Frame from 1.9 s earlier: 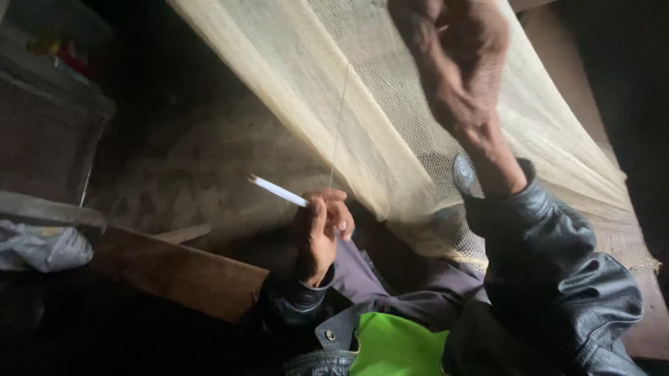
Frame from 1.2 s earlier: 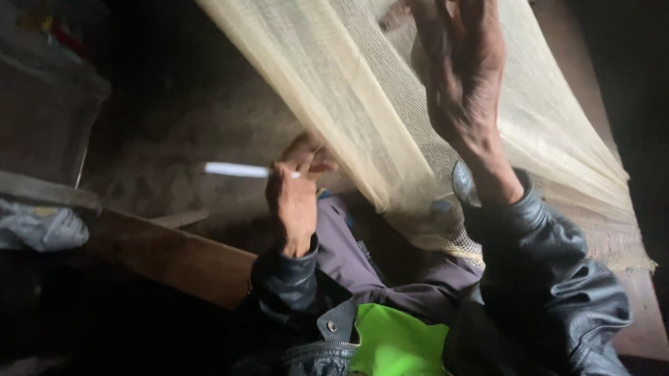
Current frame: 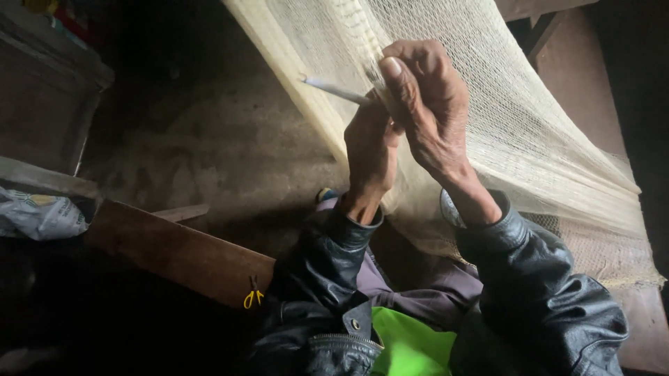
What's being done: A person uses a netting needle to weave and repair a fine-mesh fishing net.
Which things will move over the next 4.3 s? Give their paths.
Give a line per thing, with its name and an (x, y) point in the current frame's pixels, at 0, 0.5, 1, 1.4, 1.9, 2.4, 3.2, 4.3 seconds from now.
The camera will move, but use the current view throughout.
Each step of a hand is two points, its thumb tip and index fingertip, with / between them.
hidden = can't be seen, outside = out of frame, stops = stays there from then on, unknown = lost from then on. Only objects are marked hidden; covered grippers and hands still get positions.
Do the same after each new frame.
netting needle wound with white thread: (350, 96) (294, 144) (266, 174) (230, 189) (228, 182) (236, 183) (230, 197) (240, 191)
cream fine-mesh fishing net: (450, 123) (441, 126) (419, 122) (406, 108) (408, 106) (409, 106) (401, 108) (401, 104)
left hand: (397, 111)/(401, 94) (329, 133)/(330, 137) (295, 160)/(295, 157) (253, 175)/(262, 184) (255, 171)/(264, 172) (264, 170)/(272, 173) (257, 182)/(265, 196) (264, 182)/(273, 187)
right hand: (389, 69)/(384, 66) (419, 63)/(417, 54) (436, 48)/(434, 52) (435, 63)/(430, 62) (439, 64)/(433, 69) (444, 61)/(434, 67) (424, 66)/(416, 70) (429, 61)/(435, 62)

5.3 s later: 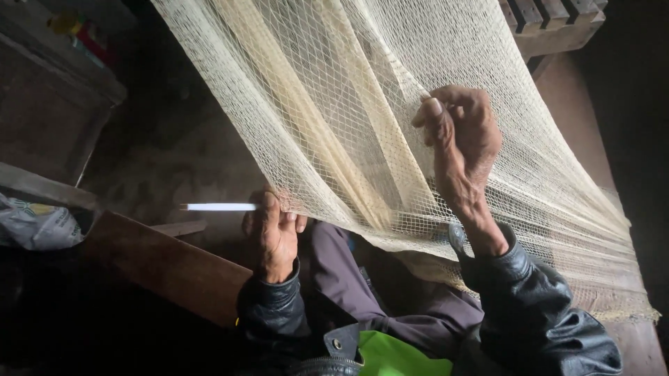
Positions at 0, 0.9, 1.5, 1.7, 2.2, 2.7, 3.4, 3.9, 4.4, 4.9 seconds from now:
netting needle wound with white thread: (246, 207) (245, 206) (233, 224) (234, 221) (270, 224) (370, 239) (384, 237) (438, 242) (465, 215) (429, 211)
cream fine-mesh fishing net: (408, 136) (407, 136) (403, 141) (403, 142) (436, 136) (439, 131) (437, 135) (445, 139) (435, 139) (440, 139)
left hand: (269, 197)/(276, 212) (271, 194)/(276, 193) (267, 210)/(273, 210) (268, 206)/(274, 213) (309, 217)/(325, 226) (412, 268)/(429, 274) (429, 259)/(447, 265) (482, 270)/(499, 283) (509, 242)/(525, 263) (460, 230)/(482, 238)
right hand: (433, 103)/(432, 102) (429, 105)/(425, 102) (427, 109)/(421, 104) (424, 112)/(417, 107) (419, 106)/(415, 103) (422, 103)/(426, 97) (418, 102)/(424, 94) (418, 79)/(441, 63) (409, 79)/(435, 66) (456, 73)/(442, 66)

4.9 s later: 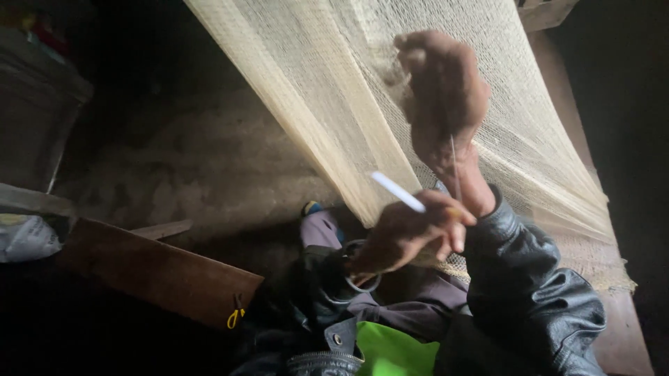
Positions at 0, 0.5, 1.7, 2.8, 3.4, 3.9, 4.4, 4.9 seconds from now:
netting needle wound with white thread: (411, 201) (258, 181) (253, 57) (264, 26) (279, 30) (299, 42) (292, 55) (297, 54)
cream fine-mesh fishing net: (418, 125) (422, 115) (421, 121) (430, 123) (434, 124) (426, 124) stops
left hand: (442, 218)/(465, 224) (279, 176)/(315, 150) (288, 43)/(280, 29) (262, 9)/(294, 17) (281, 16)/(301, 23) (295, 29)/(298, 33) (291, 38)/(303, 53) (291, 42)/(304, 55)
right hand: (431, 54)/(415, 47) (408, 45)/(395, 39) (399, 55)/(391, 49) (396, 49)/(385, 44) (384, 46)/(373, 44) (354, 81)/(339, 74) (346, 82)/(354, 58) (349, 65)/(346, 53)

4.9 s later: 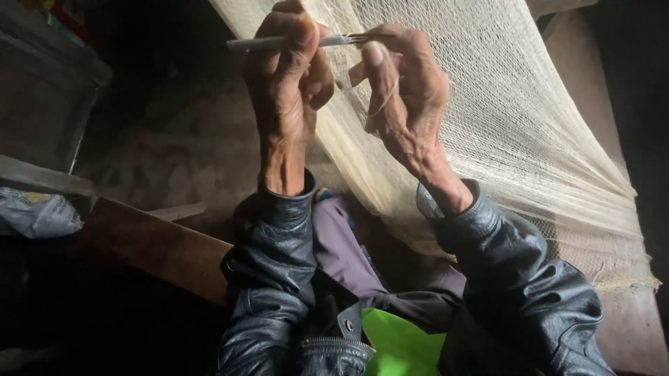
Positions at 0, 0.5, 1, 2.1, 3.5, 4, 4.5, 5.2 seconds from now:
netting needle wound with white thread: (314, 42) (331, 41) (330, 48) (274, 128) (241, 105) (228, 133) (255, 128) (217, 110)
cream fine-mesh fishing net: (452, 125) (448, 121) (454, 118) (441, 125) (440, 133) (444, 138) (449, 139) (444, 142)
left hand: (308, 28)/(322, 42) (324, 34)/(327, 48) (301, 90)/(282, 54) (251, 195)/(266, 192) (229, 154)/(227, 103) (216, 125)/(244, 120) (306, 94)/(301, 72) (246, 75)/(259, 84)
right hand: (369, 54)/(367, 40) (350, 56)/(356, 10) (332, 63)/(341, 31) (362, 91)/(350, 79) (359, 101)/(357, 85) (357, 101)/(356, 85) (356, 102)/(355, 85) (357, 104)/(352, 91)

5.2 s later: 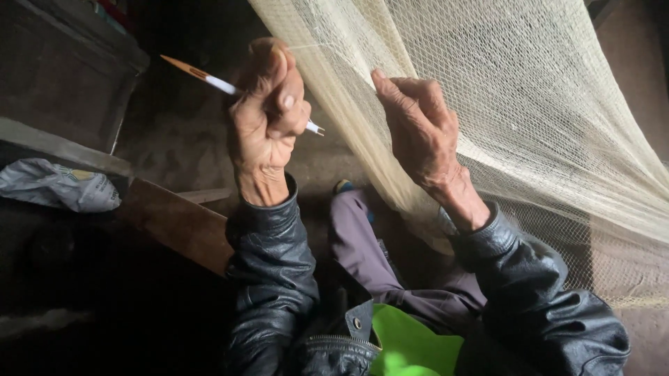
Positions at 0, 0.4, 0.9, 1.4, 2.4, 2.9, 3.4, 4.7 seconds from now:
netting needle wound with white thread: (243, 95) (241, 79) (269, 109) (290, 116) (246, 70) (252, 125) (277, 113) (295, 117)
cream fine-mesh fishing net: (476, 136) (475, 137) (479, 138) (477, 135) (477, 132) (483, 128) (484, 118) (464, 88)
left hand: (272, 60)/(285, 69) (268, 41)/(285, 38) (312, 85)/(317, 83) (332, 89)/(334, 94) (282, 46)/(296, 40) (294, 101)/(304, 103) (320, 87)/(329, 91) (265, 74)/(321, 69)
right hand: (385, 94)/(380, 79) (384, 96)/(378, 83) (384, 95)/(384, 81) (384, 98)/(381, 84) (387, 101)/(381, 87) (391, 56)/(392, 37) (367, 27)/(370, 33) (377, 29)/(379, 35)

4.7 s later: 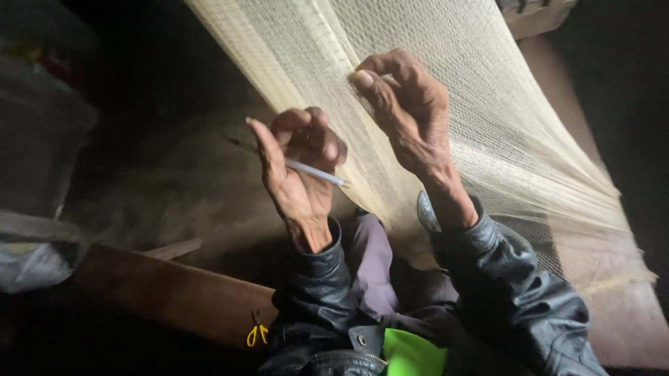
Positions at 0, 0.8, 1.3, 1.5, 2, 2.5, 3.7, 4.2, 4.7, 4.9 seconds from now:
netting needle wound with white thread: (290, 163) (260, 132) (302, 110) (286, 106) (276, 88) (267, 105) (245, 126) (247, 129) (232, 147) (214, 150)
cream fine-mesh fishing net: (439, 125) (376, 117) (407, 86) (412, 81) (408, 82) (409, 97) (412, 102) stops
left hand: (257, 127)/(311, 119) (285, 113)/(304, 108) (345, 103)/(337, 105) (321, 91)/(319, 89) (311, 68)/(320, 65) (315, 103)/(309, 103) (290, 118)/(291, 127) (295, 122)/(293, 132) (226, 142)/(264, 140) (202, 155)/(257, 143)
right hand: (361, 85)/(362, 88) (367, 70)/(366, 68) (367, 67)/(364, 77) (371, 58)/(367, 69) (372, 59)/(368, 69) (377, 61)/(374, 66) (365, 92)/(363, 63) (368, 90)/(367, 66) (358, 84)/(357, 66) (354, 81)/(358, 77)

